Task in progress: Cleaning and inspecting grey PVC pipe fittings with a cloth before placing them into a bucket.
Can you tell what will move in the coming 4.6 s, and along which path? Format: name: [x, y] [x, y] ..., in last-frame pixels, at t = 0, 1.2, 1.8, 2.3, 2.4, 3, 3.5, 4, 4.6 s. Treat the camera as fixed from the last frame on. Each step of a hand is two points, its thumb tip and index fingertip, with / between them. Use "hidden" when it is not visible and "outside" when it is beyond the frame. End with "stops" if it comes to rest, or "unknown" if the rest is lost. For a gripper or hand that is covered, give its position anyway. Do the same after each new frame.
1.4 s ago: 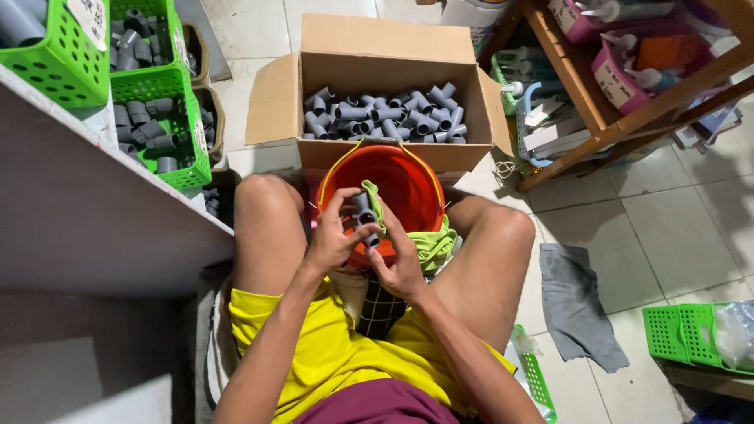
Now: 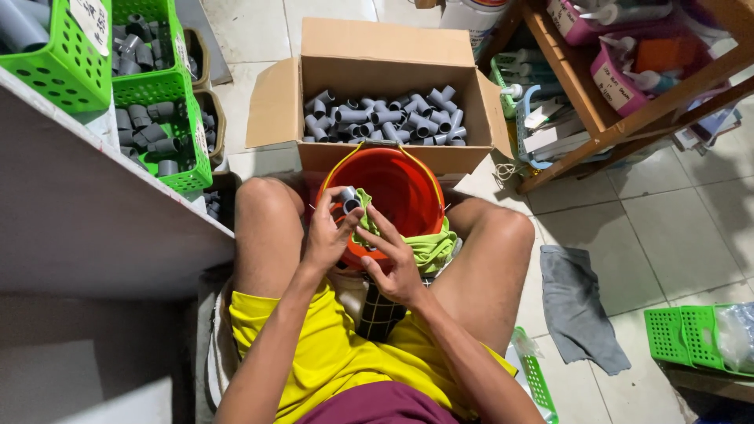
grey PVC tee fitting: [351, 203] [366, 211] [367, 215] [357, 211] [369, 217] [369, 220] [367, 221] [366, 233] [361, 233]
left hand: [359, 209]/[348, 191] [377, 224]/[364, 193] [382, 232]/[368, 196] [374, 227]/[355, 193] [385, 239]/[366, 196] [383, 240]/[365, 200] [385, 236]/[368, 192] [379, 223]/[370, 186] [369, 221]/[362, 187]
right hand: [361, 256]/[355, 229] [374, 240]/[371, 231] [385, 232]/[381, 215] [367, 257]/[376, 210] [373, 253]/[384, 202] [367, 254]/[378, 203] [374, 247]/[382, 202] [374, 246]/[378, 199] [374, 245]/[367, 203]

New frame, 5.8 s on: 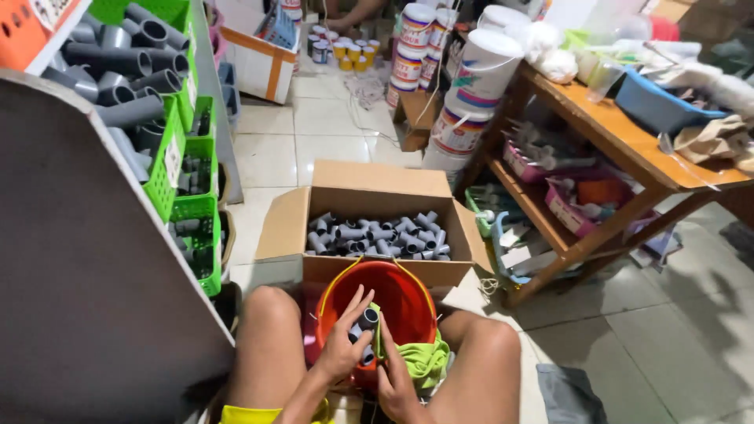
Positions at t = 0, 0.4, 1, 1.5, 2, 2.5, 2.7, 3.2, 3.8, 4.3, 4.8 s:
grey PVC tee fitting: [366, 327] [353, 318] [370, 321] [381, 324] [385, 323] [388, 324] [379, 318] [388, 330] [376, 318] [362, 311] [366, 314]
lime green cloth: [419, 358] [415, 357] [418, 358] [426, 354] [428, 351] [430, 357] [423, 353] [430, 354] [424, 357] [401, 341] [410, 342]
left hand: [368, 332]/[374, 292] [359, 316]/[351, 284] [381, 328]/[371, 296] [392, 333]/[387, 302] [384, 323]/[386, 301] [390, 329]/[394, 307] [379, 321]/[383, 291] [394, 339]/[391, 299] [376, 322]/[385, 292] [359, 310]/[364, 288] [372, 318]/[369, 289]
right hand: [381, 368]/[380, 316] [376, 364]/[368, 315] [394, 352]/[384, 314] [418, 326]/[399, 305] [417, 318]/[382, 299] [412, 324]/[384, 304] [408, 335]/[388, 315] [415, 335]/[396, 310] [368, 333]/[382, 303] [375, 332]/[381, 313] [379, 329]/[382, 323]

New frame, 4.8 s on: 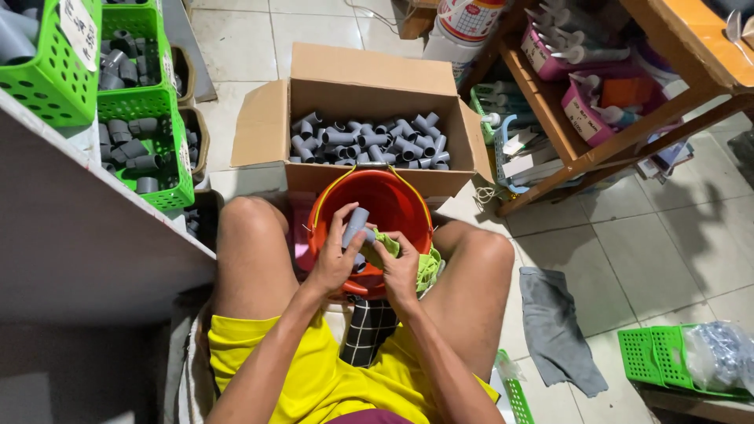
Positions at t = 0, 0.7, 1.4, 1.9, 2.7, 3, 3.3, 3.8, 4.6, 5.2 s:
grey PVC tee fitting: [356, 228] [356, 230] [361, 242] [349, 230] [349, 230] [350, 231] [356, 231] [370, 234] [379, 234] [373, 245]
lime green cloth: [403, 256] [408, 256] [415, 265] [418, 270] [420, 271] [423, 271] [425, 269] [427, 270] [409, 244] [419, 228]
left hand: [363, 233]/[360, 202] [357, 232]/[356, 206] [369, 250]/[370, 214] [358, 236]/[347, 209] [357, 240]/[344, 209] [352, 235]/[348, 208] [358, 237]/[358, 209] [373, 244]/[380, 221] [377, 249]/[382, 222] [367, 256]/[376, 236]
right hand: [370, 242]/[374, 237] [379, 250]/[377, 242] [376, 253]/[391, 242] [376, 257]/[371, 245] [358, 254]/[366, 235] [355, 254]/[355, 237] [359, 255]/[353, 238] [379, 242]/[369, 229] [398, 240]/[388, 233] [430, 229]/[427, 217]

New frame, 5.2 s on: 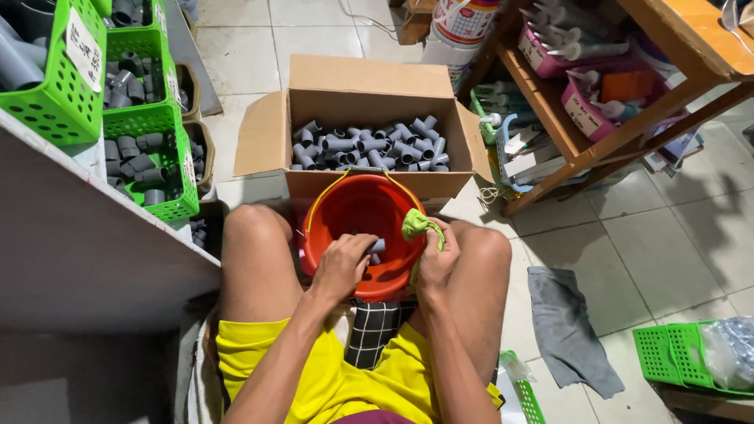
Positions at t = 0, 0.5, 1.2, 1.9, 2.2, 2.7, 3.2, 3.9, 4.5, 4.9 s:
grey PVC tee fitting: hidden hidden hidden [321, 138] [337, 214] [374, 245] [355, 239] [344, 241] stops
lime green cloth: [418, 228] [419, 226] [389, 251] [397, 249] [391, 243] [428, 268] [398, 241] [402, 253] [390, 247] [408, 266]
left hand: [369, 259]/[377, 238] [371, 255]/[377, 236] [335, 173]/[329, 176] [329, 138]/[322, 133] [323, 223]/[322, 210] [385, 254]/[371, 235] [369, 256]/[348, 225] [357, 249]/[340, 231] [354, 244]/[340, 233] [358, 249]/[345, 238]
right hand: [430, 229]/[426, 218] [428, 228]/[425, 216] [389, 254]/[381, 241] [401, 253]/[396, 236] [390, 250]/[388, 229] [386, 255]/[387, 243] [403, 247]/[401, 231] [369, 259]/[365, 246] [373, 253]/[381, 227] [364, 265]/[362, 247]

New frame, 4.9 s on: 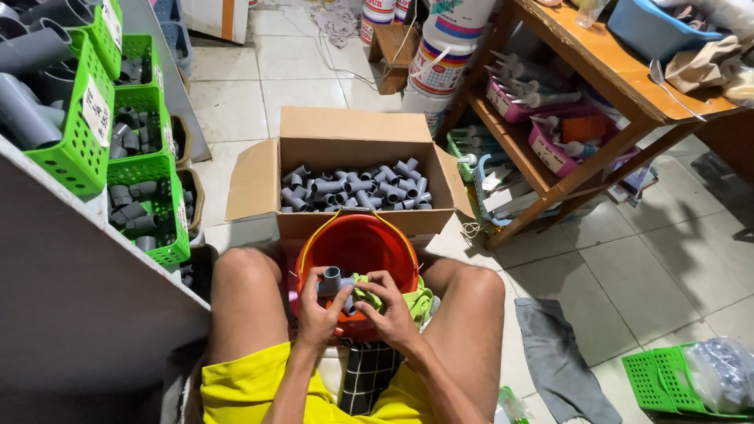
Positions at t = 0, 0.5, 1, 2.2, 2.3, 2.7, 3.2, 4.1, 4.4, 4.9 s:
grey PVC tee fitting: [335, 283] [339, 285] [345, 288] [362, 277] [363, 277] [360, 279] [358, 275] [359, 280] [331, 266] [348, 276]
lime green cloth: [398, 302] [411, 303] [415, 304] [395, 307] [395, 308] [394, 307] [402, 295] [402, 295] [401, 278] [391, 293]
left hand: [349, 287]/[336, 277] [349, 290]/[342, 280] [332, 278]/[335, 261] [357, 290]/[343, 262] [358, 290]/[344, 260] [358, 291]/[348, 270] [358, 289]/[346, 271] [357, 287]/[353, 275] [329, 277]/[319, 267] [349, 288]/[340, 268]
right hand: [355, 303]/[353, 285] [352, 308]/[346, 297] [366, 309]/[354, 306] [377, 288]/[370, 280] [377, 288]/[371, 280] [375, 289]/[369, 280] [374, 283]/[367, 275] [380, 284]/[371, 277] [402, 269]/[402, 260] [371, 287]/[370, 278]

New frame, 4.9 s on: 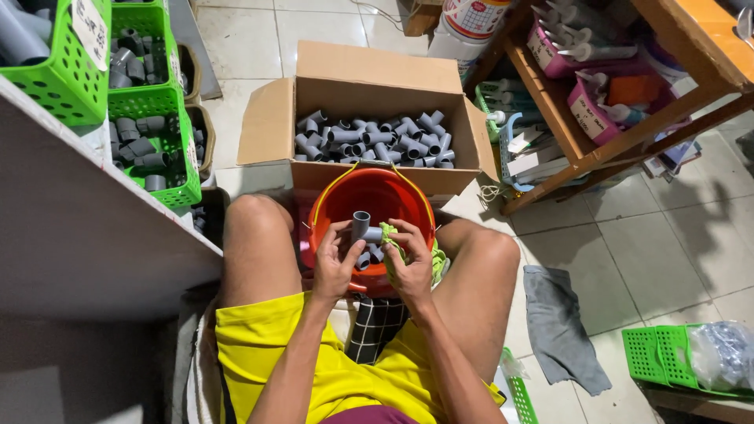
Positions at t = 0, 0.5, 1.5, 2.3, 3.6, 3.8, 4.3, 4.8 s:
lime green cloth: [406, 251] [408, 256] [400, 246] [410, 261] [419, 263] [414, 262] [406, 266] [406, 264]
left hand: [363, 242]/[356, 221] [358, 240]/[349, 223] [353, 234]/[344, 217] [367, 247]/[362, 228] [362, 244]/[353, 222] [373, 253]/[354, 222] [374, 264]/[362, 231] [373, 260]/[361, 230]
right hand: [387, 243]/[387, 234] [378, 248]/[380, 235] [385, 245]/[396, 226] [388, 251]/[393, 243] [378, 248]/[374, 244] [376, 252]/[377, 244] [372, 262]/[372, 243] [372, 258]/[374, 248]

